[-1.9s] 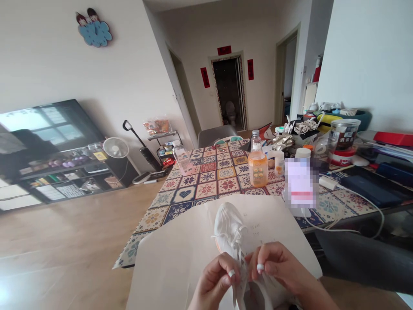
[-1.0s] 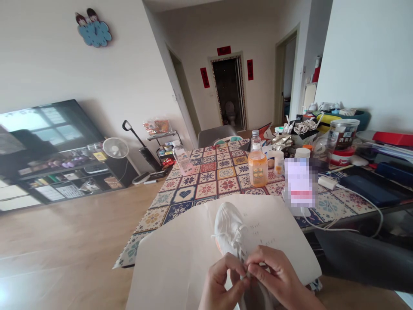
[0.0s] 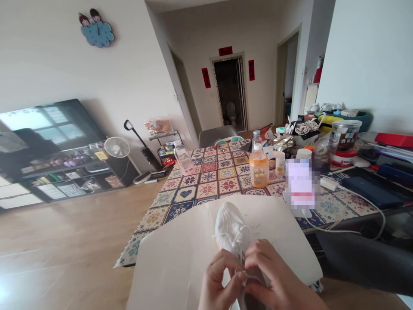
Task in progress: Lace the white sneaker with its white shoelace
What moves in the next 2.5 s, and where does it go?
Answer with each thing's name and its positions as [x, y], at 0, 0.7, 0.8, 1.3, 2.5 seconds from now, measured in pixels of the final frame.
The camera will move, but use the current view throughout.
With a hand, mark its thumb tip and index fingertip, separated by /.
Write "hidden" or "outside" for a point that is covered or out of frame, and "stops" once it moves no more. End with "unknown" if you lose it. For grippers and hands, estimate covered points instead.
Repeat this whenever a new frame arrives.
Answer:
white shoelace: [245, 276] [243, 280] [241, 279] [244, 275] [248, 287]
left hand: [244, 273]/[241, 283] [239, 259]/[234, 276] [237, 255]/[232, 272] [234, 253]/[235, 267] [241, 291]/[243, 293]
right hand: [245, 282]/[246, 279] [247, 298]/[251, 307] outside outside [257, 279]/[249, 281]

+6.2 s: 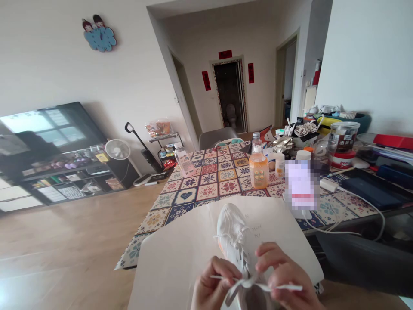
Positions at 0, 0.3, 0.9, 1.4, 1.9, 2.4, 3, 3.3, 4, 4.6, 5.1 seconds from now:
white shoelace: [247, 282] [245, 276] [246, 279] [246, 277] [246, 274] [249, 276] [247, 271] [247, 273] [241, 280] [243, 266] [245, 264]
right hand: [274, 291]/[271, 292] [303, 232]/[302, 249] [265, 280]/[269, 281] [276, 282]/[275, 285] [244, 278]/[247, 281] [251, 264]/[252, 277] [250, 271]/[248, 272] [251, 274]/[247, 280] [247, 279]/[249, 286] outside outside

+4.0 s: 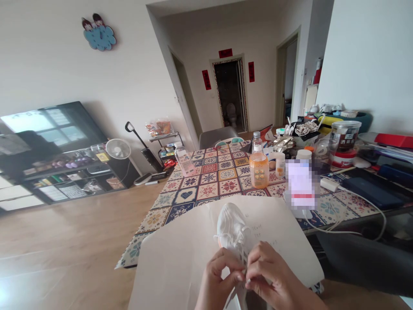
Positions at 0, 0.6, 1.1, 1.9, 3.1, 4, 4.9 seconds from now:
white shoelace: [241, 279] [244, 265] [245, 264] [247, 276] [238, 281] [248, 276] [250, 287]
left hand: [245, 275]/[243, 278] [234, 257]/[235, 270] [235, 254]/[237, 266] [247, 281]/[244, 289] [247, 281]/[242, 290] [247, 291]/[248, 291] [249, 300]/[244, 301]
right hand: [247, 278]/[250, 286] outside outside [263, 283]/[255, 284] [241, 291]/[243, 299] unknown

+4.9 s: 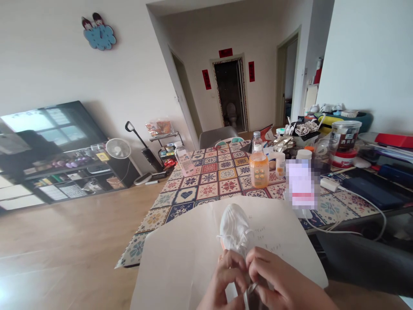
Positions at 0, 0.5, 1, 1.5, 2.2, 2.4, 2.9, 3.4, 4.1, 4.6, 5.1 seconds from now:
white shoelace: [250, 286] [248, 280] [247, 280] [256, 289] [246, 289] [244, 289] [248, 268] [249, 278] [249, 277] [249, 274] [248, 272]
left hand: [249, 300]/[244, 301] outside [240, 306]/[244, 275] [256, 306]/outside [247, 295]/[247, 294] unknown
right hand: [262, 292]/[258, 291] [319, 281]/[314, 287] [259, 282]/[253, 281] [265, 273]/[268, 286] [252, 287]/[248, 292] [253, 286]/[246, 294] [293, 254]/[286, 271] [273, 274]/[288, 285] [277, 295]/[281, 294] [251, 279]/[247, 284] [249, 275]/[253, 281]

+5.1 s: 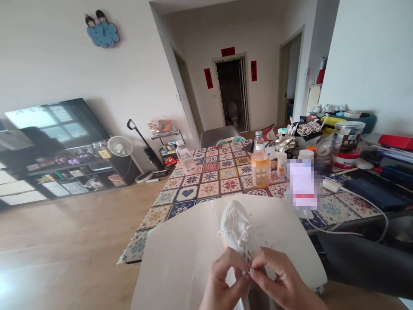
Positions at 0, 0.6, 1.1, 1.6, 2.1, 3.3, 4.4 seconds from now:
left hand: [251, 275]/[248, 280] [250, 275]/[250, 276] [248, 273]/[247, 275] [245, 268]/[243, 276] [241, 249]/[239, 261] [243, 289]/[247, 288] [250, 287]/[234, 304]
right hand: [250, 274]/[253, 280] [250, 271]/[251, 277] [255, 277]/[252, 276] [255, 278]/[250, 288] [253, 292]/outside unknown

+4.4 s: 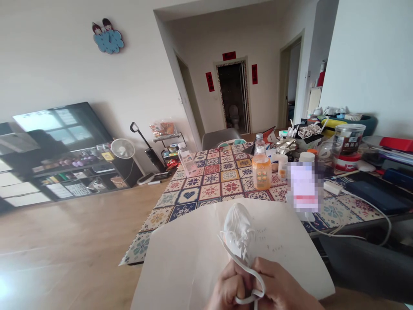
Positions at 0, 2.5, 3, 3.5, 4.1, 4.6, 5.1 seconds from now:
white shoelace: [254, 276] hidden [245, 284] [250, 281] [239, 279] [240, 278] [243, 274]

